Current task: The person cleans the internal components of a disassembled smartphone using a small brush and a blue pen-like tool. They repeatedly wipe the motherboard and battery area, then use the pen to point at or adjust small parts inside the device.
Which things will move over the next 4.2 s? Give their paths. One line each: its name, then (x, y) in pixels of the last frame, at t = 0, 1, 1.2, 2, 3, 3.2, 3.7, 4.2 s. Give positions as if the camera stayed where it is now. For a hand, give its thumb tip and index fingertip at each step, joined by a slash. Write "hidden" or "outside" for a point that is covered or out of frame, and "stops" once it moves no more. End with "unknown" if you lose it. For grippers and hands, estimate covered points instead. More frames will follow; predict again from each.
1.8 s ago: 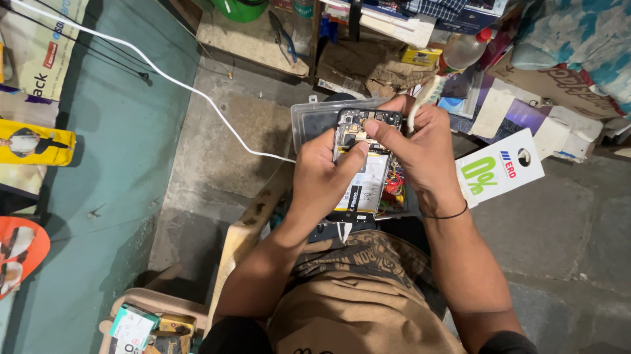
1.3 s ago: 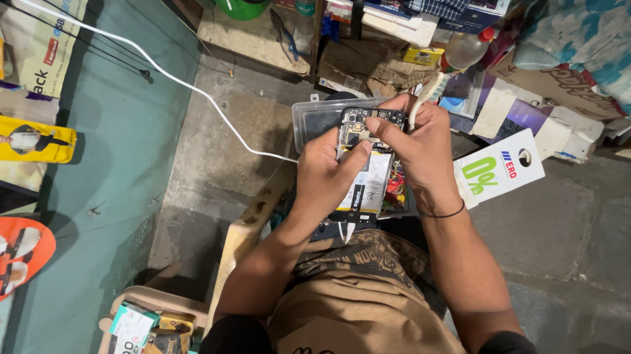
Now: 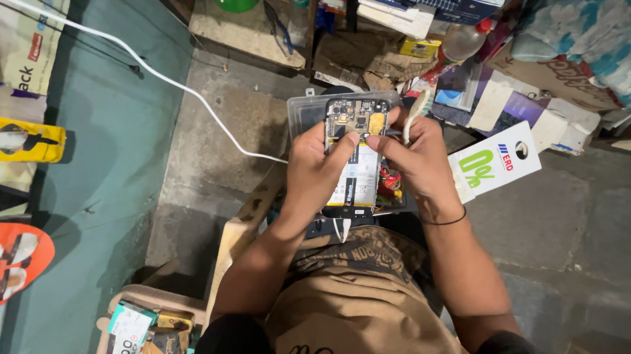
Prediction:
small white toothbrush: (414, 112) (429, 120) (431, 119) (437, 148) (438, 173) stops
right hand: (372, 142)/(374, 130) (389, 142)/(383, 137) (389, 142)/(382, 135) (389, 154)/(387, 141) (396, 151)/(398, 148) stops

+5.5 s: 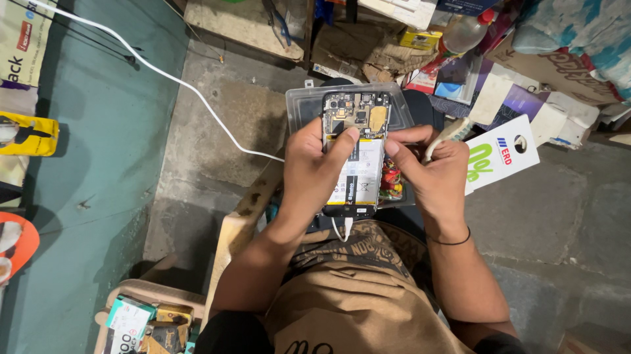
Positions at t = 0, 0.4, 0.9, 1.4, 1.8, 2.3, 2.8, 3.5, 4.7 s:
small white toothbrush: (442, 137) (431, 156) (422, 181) (420, 186) (440, 155) (448, 137) (453, 144) (436, 172) (425, 174)
left hand: (353, 132)/(361, 128) (345, 130)/(353, 130) (340, 123)/(349, 122) (342, 122)/(354, 119) (349, 125)/(356, 123) (354, 130)/(361, 128) (357, 133)/(366, 126) (347, 126)/(354, 125) (350, 127)/(358, 122)
right hand: (390, 145)/(391, 139) (381, 166)/(382, 149) (377, 196)/(382, 147) (379, 208)/(384, 149) (392, 166)/(391, 139) (396, 134)/(396, 139) (398, 135)/(399, 138) (385, 175)/(389, 148) (385, 202)/(382, 182)

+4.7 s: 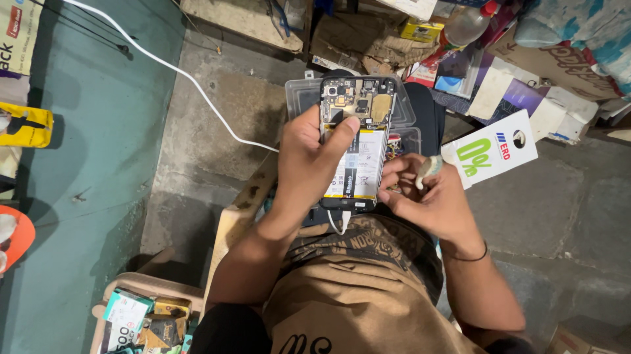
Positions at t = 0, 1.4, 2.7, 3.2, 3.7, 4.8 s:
opened smartphone with exposed motherboard and battery: (354, 144) (359, 154) (370, 158) stops
small white toothbrush: (427, 169) (441, 139) (444, 90) (439, 87) (439, 88) (444, 85)
left hand: (352, 120)/(361, 116) (360, 132)/(370, 124) (374, 137)/(375, 132) (376, 138)/(377, 133) (376, 137)/(378, 133) (358, 131)/(366, 135)
right hand: (386, 197)/(383, 176) (397, 135)/(398, 158) (384, 119)/(386, 109) (381, 116)/(386, 113) stops

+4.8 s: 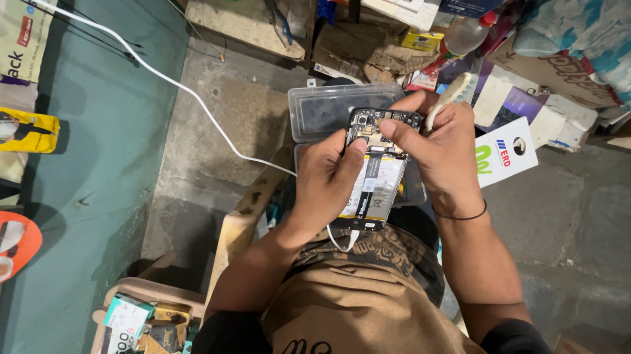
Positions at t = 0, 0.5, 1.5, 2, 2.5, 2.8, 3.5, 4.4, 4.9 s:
opened smartphone with exposed motherboard and battery: (375, 169) (373, 169) (395, 175) (429, 194) (441, 209) (445, 212) (455, 220) (458, 227) (448, 227)
small white toothbrush: (446, 97) (443, 97) (485, 103) (534, 148) (551, 175) (562, 183) (567, 201) (566, 220) (563, 225)
left hand: (361, 141)/(369, 145) (365, 140)/(371, 146) (391, 134)/(395, 150) (450, 159)/(449, 171) (470, 175)/(473, 190) (481, 182)/(475, 197) (495, 191)/(488, 204) (491, 208)/(489, 214) (464, 203)/(468, 204)
right hand: (382, 126)/(389, 123) (382, 126)/(389, 123) (419, 124)/(425, 125) (467, 153)/(470, 152) (485, 175)/(494, 177) (495, 181)/(499, 183) (505, 206)/(512, 204) (510, 219)/(517, 217) (506, 231)/(517, 215)

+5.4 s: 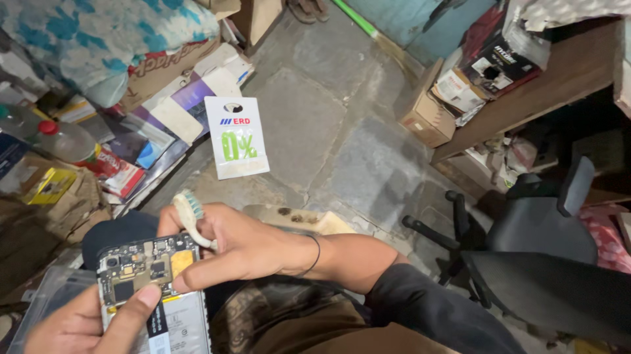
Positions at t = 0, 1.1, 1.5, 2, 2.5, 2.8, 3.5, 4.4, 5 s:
opened smartphone with exposed motherboard and battery: (155, 313) (155, 304) (172, 322) (134, 342) outside outside outside outside outside
small white toothbrush: (190, 221) (192, 222) (201, 213) (141, 228) (64, 259) (33, 287) (7, 324) (5, 328) (5, 329)
left hand: (150, 296)/(155, 275) (154, 290)/(159, 271) (161, 283)/(173, 273) (106, 320)/(122, 308) outside outside outside outside outside
right hand: (181, 289)/(179, 265) (180, 289)/(178, 263) (189, 278)/(180, 250) (147, 297)/(134, 273) (107, 328)/(83, 306) (88, 344)/(58, 331) outside stops

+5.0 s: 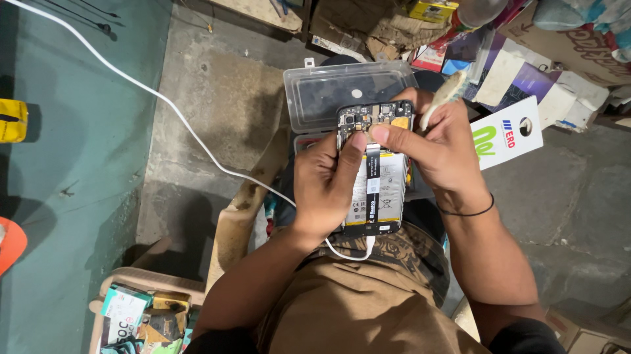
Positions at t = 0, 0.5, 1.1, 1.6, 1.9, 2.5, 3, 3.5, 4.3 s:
opened smartphone with exposed motherboard and battery: (374, 169) (371, 163) (370, 162) (369, 161) (368, 162) (365, 159) (364, 151) (365, 153) (350, 134)
small white toothbrush: (441, 97) (441, 89) (439, 86) (438, 84) (436, 85) (433, 82) (434, 71) (433, 75) (366, 165)
left hand: (360, 141)/(370, 145) (355, 133)/(368, 140) (355, 131)/(364, 144) (353, 130)/(361, 144) (353, 129)/(357, 147) (348, 128)/(357, 145) (351, 107)/(359, 103) (350, 110)/(357, 109) (333, 101)/(335, 105)
right hand: (379, 134)/(385, 122) (376, 128)/(383, 119) (375, 125)/(382, 118) (372, 125)/(381, 118) (371, 125)/(379, 119) (369, 123)/(378, 117) (368, 112)/(376, 105) (368, 115)/(375, 108) (330, 168)/(357, 97)

